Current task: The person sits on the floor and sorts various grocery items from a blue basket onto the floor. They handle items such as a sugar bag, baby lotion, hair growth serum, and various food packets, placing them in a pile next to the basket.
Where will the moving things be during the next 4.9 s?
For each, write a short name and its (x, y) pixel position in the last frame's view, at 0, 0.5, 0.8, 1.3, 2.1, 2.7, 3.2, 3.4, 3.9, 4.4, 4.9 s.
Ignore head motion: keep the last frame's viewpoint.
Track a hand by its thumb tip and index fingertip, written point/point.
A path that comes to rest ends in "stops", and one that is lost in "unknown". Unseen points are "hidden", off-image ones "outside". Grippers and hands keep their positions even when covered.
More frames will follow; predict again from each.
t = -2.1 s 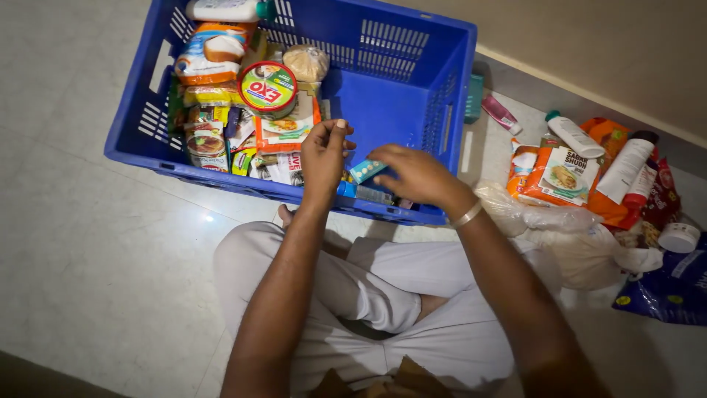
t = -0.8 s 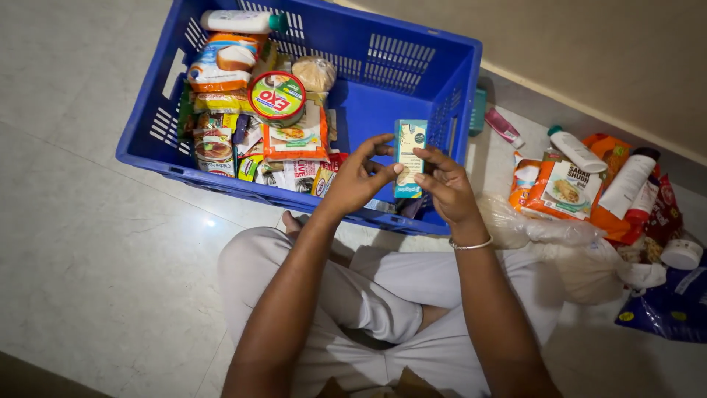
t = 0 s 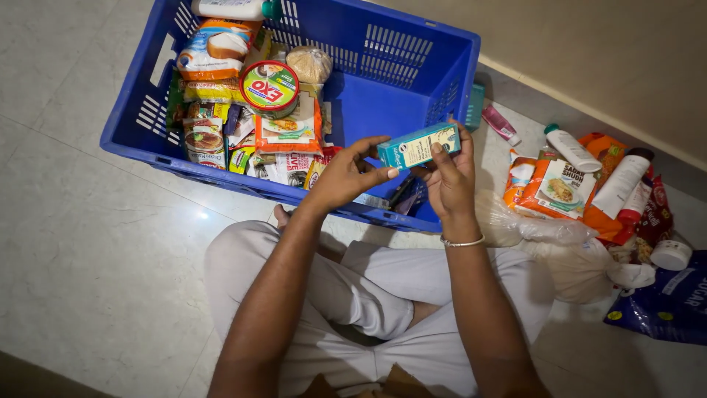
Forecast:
teal hair serum box: (420, 147) (384, 150) (393, 151) (395, 151) (396, 152) (398, 149) (555, 115) (609, 149) (614, 165) (607, 181) (607, 181)
pale pink cosmetic tube: (407, 199) (407, 199) (407, 199) (407, 199) (407, 199) (407, 199) (407, 199) (407, 199) (407, 199) (407, 199) (391, 178)
left hand: (393, 171)/(389, 140) (354, 131)/(354, 120) (382, 158)/(370, 111) (386, 166)/(373, 110) (383, 162)/(372, 111) (382, 160)/(374, 111) (372, 150)/(365, 128) (373, 149)/(367, 129) (371, 145)/(365, 129) (364, 140)/(357, 126) (368, 145)/(359, 130)
right hand: (438, 146)/(450, 121) (387, 192)/(397, 141) (383, 198)/(395, 141) (383, 200)/(396, 140) (383, 201)/(395, 140) (393, 185)/(399, 140) (546, 131)/(553, 125) (588, 154)/(589, 154) (604, 166)/(633, 172) (417, 195)/(403, 192) (412, 165)/(409, 162)

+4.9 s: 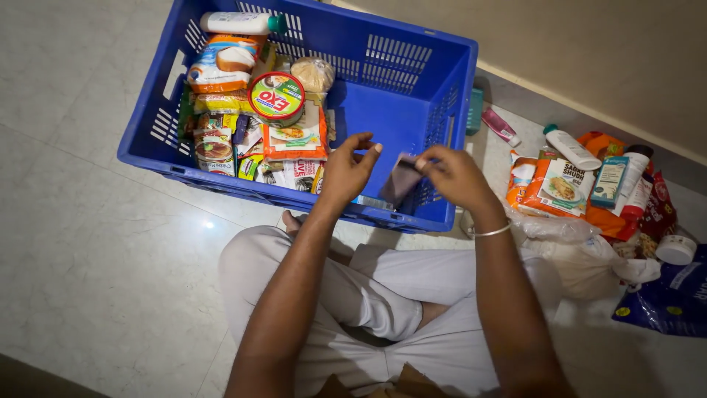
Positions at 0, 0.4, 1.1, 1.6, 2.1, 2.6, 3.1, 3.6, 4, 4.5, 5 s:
pale pink cosmetic tube: (401, 180) (424, 161) (429, 156) (425, 151) (416, 153) (426, 150) (573, 149) (598, 179) (588, 183) (569, 192) (569, 192)
left hand: (379, 148)/(370, 134) (402, 186)/(399, 167) (397, 173)/(401, 151) (394, 157)/(387, 132) (381, 147)/(381, 130) (384, 151)/(386, 141) (387, 150)/(388, 147) (390, 150)/(389, 147) (381, 145)/(381, 144) (370, 141)/(371, 141) (369, 141)/(371, 140)
right hand: (423, 167)/(419, 164) (460, 142)/(454, 143) (453, 148)/(453, 132) (444, 153)/(455, 127) (433, 159)/(429, 142) (447, 157)/(447, 141) (593, 167)/(591, 163) (611, 201)/(596, 190) (580, 152)/(585, 149) (400, 199)/(396, 197) (407, 201)/(401, 187)

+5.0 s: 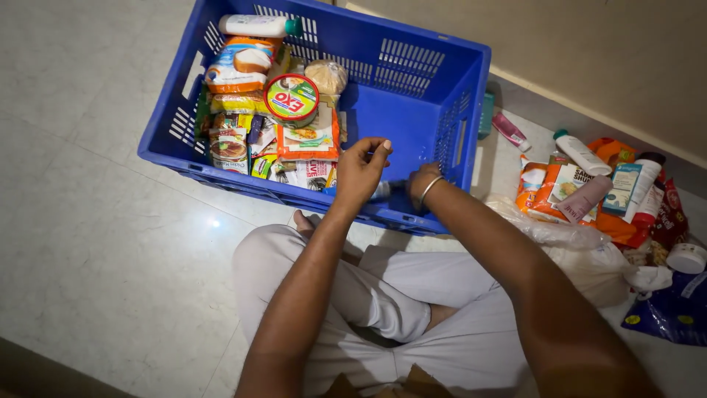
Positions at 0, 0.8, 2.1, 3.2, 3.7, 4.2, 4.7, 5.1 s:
blue bottle: (376, 191) (375, 187) (419, 156) (416, 149) (410, 143) (430, 139) (640, 165) (667, 180)
left hand: (387, 144)/(388, 143) (373, 136)/(373, 136) (410, 168)/(408, 149) (408, 164)/(400, 146) (397, 152)/(397, 142) (402, 161)/(398, 152) (403, 157)/(400, 149) (403, 155)/(401, 149)
right hand: (419, 205)/(413, 192) (386, 177)/(376, 170) (429, 188)/(417, 161) (414, 185)/(420, 148) (413, 189)/(424, 146) (430, 183)/(447, 140) (646, 172)/(635, 172) (674, 193)/(670, 196)

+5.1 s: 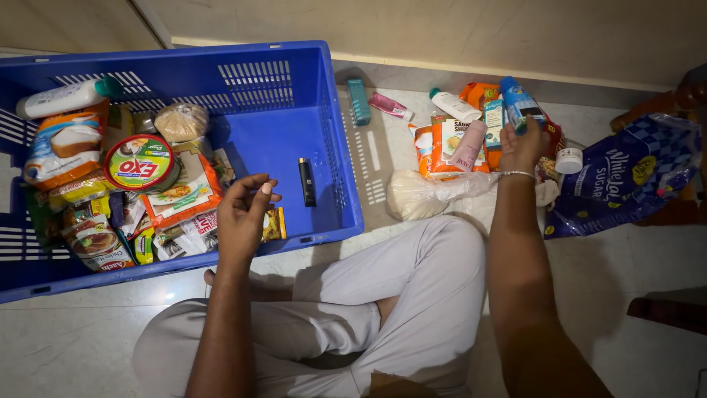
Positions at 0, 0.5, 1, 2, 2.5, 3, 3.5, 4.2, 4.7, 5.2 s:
blue bottle: (521, 107) (513, 108) (518, 126) stops
small black tube with gold cap: (307, 182) (307, 182) (307, 182) (276, 169) (289, 195) (289, 197) (386, 111) (421, 111) (413, 118) (413, 118)
left hand: (268, 186)/(267, 177) (259, 180)/(260, 176) (222, 179)/(225, 177) (237, 179)/(239, 173) (268, 192)/(269, 177) (264, 194)/(273, 183) (244, 178)/(247, 169) (247, 174)/(245, 167) (261, 208)/(259, 190) (259, 227)/(265, 210)
right hand: (530, 117)/(531, 119) (519, 116)/(528, 110) (282, 203)/(276, 188) (287, 187)/(290, 171) (304, 210)/(297, 188) (305, 203)/(292, 198) (393, 128)/(385, 116) (408, 132)/(408, 127) (301, 222)/(299, 201) (297, 221)/(298, 200)

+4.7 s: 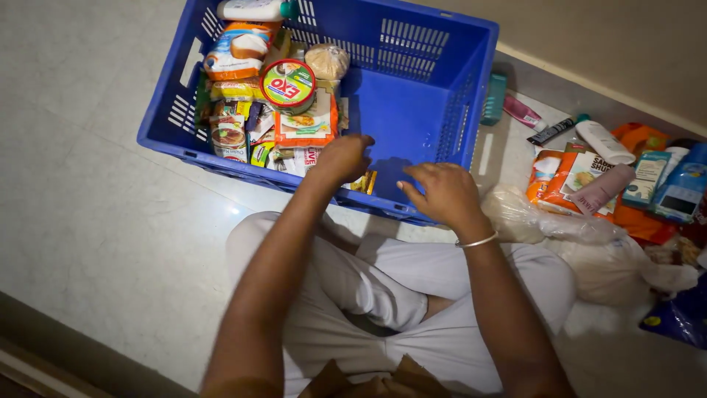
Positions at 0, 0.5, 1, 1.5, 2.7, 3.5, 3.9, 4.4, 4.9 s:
yellow paste sachet: (362, 182) (361, 182) (382, 142) (406, 165) (443, 149) (412, 144) (521, 115) (608, 129) (585, 124)
left hand: (365, 160)/(369, 144) (352, 177)/(362, 166) (371, 154)/(369, 149) (396, 163)/(400, 154) (372, 124)/(375, 126) (399, 153)/(398, 164) (366, 124)/(384, 138) (375, 125)/(387, 134) (350, 122)/(342, 113)
right hand: (402, 184)/(408, 165) (400, 181)/(408, 163) (405, 175)/(415, 146) (422, 165)/(423, 152) (469, 143)/(469, 146) (435, 155)/(433, 146) (537, 138)/(535, 133) (595, 156)/(600, 154) (454, 152)/(458, 145)

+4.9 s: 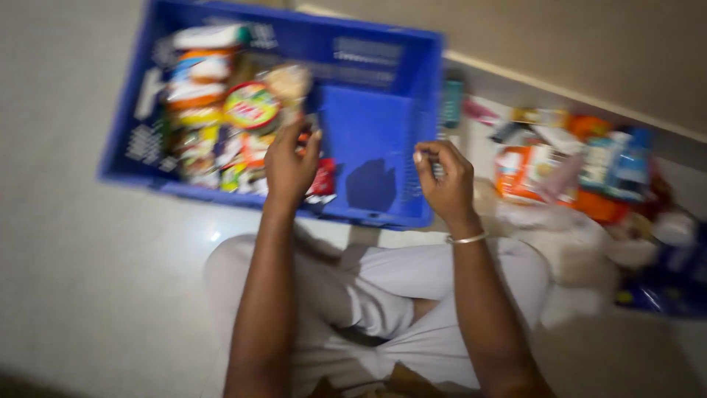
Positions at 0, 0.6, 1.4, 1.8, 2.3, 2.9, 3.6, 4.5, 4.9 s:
round Exo dishwash tub: (252, 106) (252, 106) (270, 118) (369, 156) (406, 151) (436, 155) (479, 157) (475, 163) (475, 163)
left hand: (317, 136)/(308, 128) (267, 138)/(238, 122) (273, 117)/(263, 114) (381, 177)/(375, 161) (378, 164)/(363, 136) (370, 161)/(375, 151) (354, 144)/(356, 140) (288, 120)/(281, 117) (271, 156)/(236, 139)
right hand: (420, 157)/(423, 149) (375, 188)/(380, 174) (375, 188)/(382, 173) (405, 162)/(396, 148) (421, 168)/(423, 129) (453, 153)/(456, 123) (485, 157)/(495, 154) (496, 155)/(501, 153) (402, 177)/(406, 163)

